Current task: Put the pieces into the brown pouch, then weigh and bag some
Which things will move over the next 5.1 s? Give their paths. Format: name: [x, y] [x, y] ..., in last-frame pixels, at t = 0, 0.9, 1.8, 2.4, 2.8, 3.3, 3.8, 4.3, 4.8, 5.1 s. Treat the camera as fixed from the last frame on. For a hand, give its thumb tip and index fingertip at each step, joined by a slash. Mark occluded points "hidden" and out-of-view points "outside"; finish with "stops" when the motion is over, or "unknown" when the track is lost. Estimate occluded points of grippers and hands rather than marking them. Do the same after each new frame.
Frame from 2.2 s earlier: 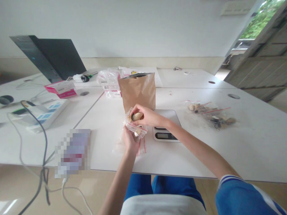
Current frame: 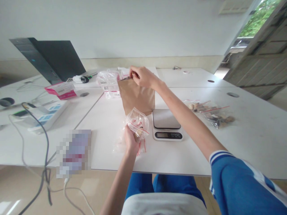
clear zip bag with red seal: [137, 124] [138, 125] [135, 120] [135, 124] [133, 125] [134, 123] [134, 123] [133, 123] [132, 130] [132, 132]
handful of dried brown slices: [139, 133] [139, 133] [138, 128] [142, 129] [140, 129] [143, 129] [143, 122] [138, 124] [149, 115] [157, 107]
left hand: [131, 124]/[135, 120] [132, 124]/[135, 120] [125, 121]/[135, 117] [124, 121]/[133, 117] [122, 124]/[129, 117] [122, 122]/[128, 118] [121, 121]/[129, 117] [124, 123]/[127, 117] [123, 119]/[126, 123] [128, 121]/[116, 111]
right hand: [136, 76]/[131, 79] [131, 69]/[135, 79] [140, 131]/[138, 129] [144, 136]/[142, 136] [143, 136]/[140, 136] [145, 135]/[140, 135] [144, 127]/[140, 128] [140, 130]/[136, 130] [147, 121]/[143, 117] [154, 110]/[151, 108]

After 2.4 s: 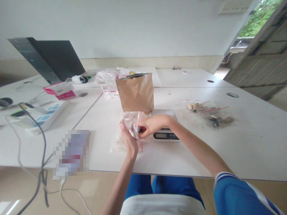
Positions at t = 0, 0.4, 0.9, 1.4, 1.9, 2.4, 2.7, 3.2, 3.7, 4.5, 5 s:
clear zip bag with red seal: [133, 124] [130, 125] [132, 124] [132, 124] [131, 124] [130, 131] [130, 132] [131, 136] stops
handful of dried brown slices: [140, 130] [138, 130] [141, 130] [140, 123] [136, 125] [146, 116] [154, 107] [166, 71] [152, 72] [148, 73] [142, 75]
left hand: [122, 122]/[131, 118] [120, 124]/[127, 118] [120, 123]/[126, 118] [118, 121]/[127, 118] [122, 123]/[125, 117] [120, 120]/[124, 123] [126, 121]/[114, 112] [141, 133]/[139, 124] stops
right hand: [142, 137]/[140, 137] [141, 137]/[138, 137] [143, 135]/[138, 135] [141, 128]/[138, 129] [137, 131]/[134, 131] [145, 121]/[141, 118] [151, 111]/[148, 109] [162, 69]/[160, 65] [147, 71]/[147, 67] [141, 73]/[141, 64] [137, 75]/[136, 71]

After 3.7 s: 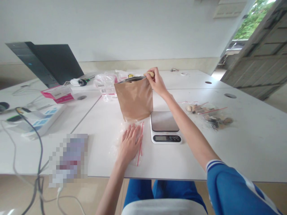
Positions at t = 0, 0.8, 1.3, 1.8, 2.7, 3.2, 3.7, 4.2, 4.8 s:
clear zip bag with red seal: [217, 120] [217, 120] [217, 120] [217, 120] [221, 121] [222, 125] [161, 109] [142, 126] [146, 128]
handful of dried brown slices: [150, 75] [146, 76] [141, 78] [135, 80] hidden hidden hidden hidden hidden
handful of dried brown slices: hidden hidden hidden hidden hidden [213, 127] [155, 108] hidden hidden
left hand: [141, 135]/[139, 126] [141, 135]/[139, 127] [141, 135]/[139, 127] [141, 135]/[139, 127] [140, 130]/[133, 119] [138, 131]/[139, 133] [156, 120]/[158, 117] [134, 119]/[138, 124] [138, 122]/[141, 134]
right hand: [146, 74]/[145, 70] [140, 76]/[140, 67] [136, 79]/[135, 74] [136, 77]/[135, 84] [220, 111]/[217, 111] [229, 119]/[235, 118] [171, 105]/[168, 103] [133, 126]/[140, 125] [143, 122]/[153, 124]

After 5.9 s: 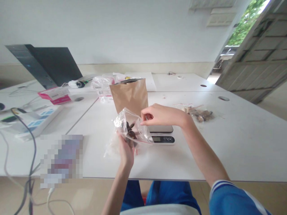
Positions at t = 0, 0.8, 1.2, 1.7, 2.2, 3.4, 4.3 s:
clear zip bag with red seal: [132, 128] [131, 129] [130, 129] [129, 127] [127, 124] [123, 130] [125, 130]
handful of dried brown slices: [130, 128] [132, 125] [132, 120] [132, 123] [130, 123] [129, 113] [134, 71]
handful of dried brown slices: [131, 140] [129, 142] [132, 136] [132, 137] [129, 135] [125, 133] [127, 133]
left hand: [122, 128]/[131, 125] [129, 129]/[121, 124] [120, 125]/[124, 128] [121, 125]/[122, 125] [117, 127]/[119, 127] [119, 134]/[118, 132] [119, 134]/[118, 133]
right hand: [143, 126]/[149, 126] [126, 132]/[122, 130] [125, 125]/[132, 125] [127, 128]/[134, 129] [130, 124]/[130, 128] [122, 117]/[126, 119] [133, 74]/[132, 77]

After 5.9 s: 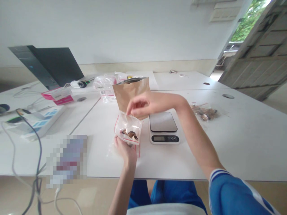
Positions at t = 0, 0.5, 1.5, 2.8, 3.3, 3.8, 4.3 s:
clear zip bag with red seal: [128, 129] [130, 123] [128, 123] [128, 125] stops
handful of dried brown slices: [130, 134] [130, 130] [130, 122] [137, 99] [135, 69] [133, 78] [132, 81]
left hand: [123, 132]/[122, 131] [122, 131]/[122, 125] [132, 128]/[128, 125] [127, 132]/[126, 127] stops
right hand: [132, 114]/[128, 116] [141, 136]/[132, 130] [126, 131]/[123, 122] [130, 99]/[127, 99] [132, 68]/[128, 68] [131, 79]/[128, 81] [131, 78]/[128, 82]

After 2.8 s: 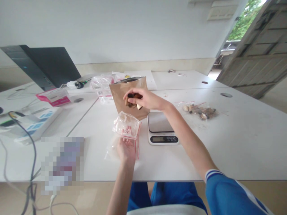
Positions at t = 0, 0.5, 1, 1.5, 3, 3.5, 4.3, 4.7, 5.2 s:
clear zip bag with red seal: [126, 126] [127, 127] [127, 127] [128, 126] [131, 126] [139, 113] [117, 115] [122, 133] [124, 140]
handful of dried brown slices: [134, 100] [132, 68] [131, 78] [129, 81] hidden hidden hidden hidden hidden
left hand: [125, 133]/[125, 128] [125, 134]/[125, 129] [125, 134]/[125, 129] [125, 133]/[126, 128] [129, 131]/[126, 131] [132, 129]/[130, 124] [106, 129]/[104, 128] [110, 135]/[109, 132] [132, 141]/[133, 133]
right hand: [127, 100]/[124, 100] [129, 68]/[125, 68] [129, 79]/[125, 81] [128, 78]/[125, 82] [126, 111]/[129, 113] [136, 90]/[135, 93] [137, 132]/[139, 134] [189, 104]/[188, 105] [194, 111]/[194, 108]

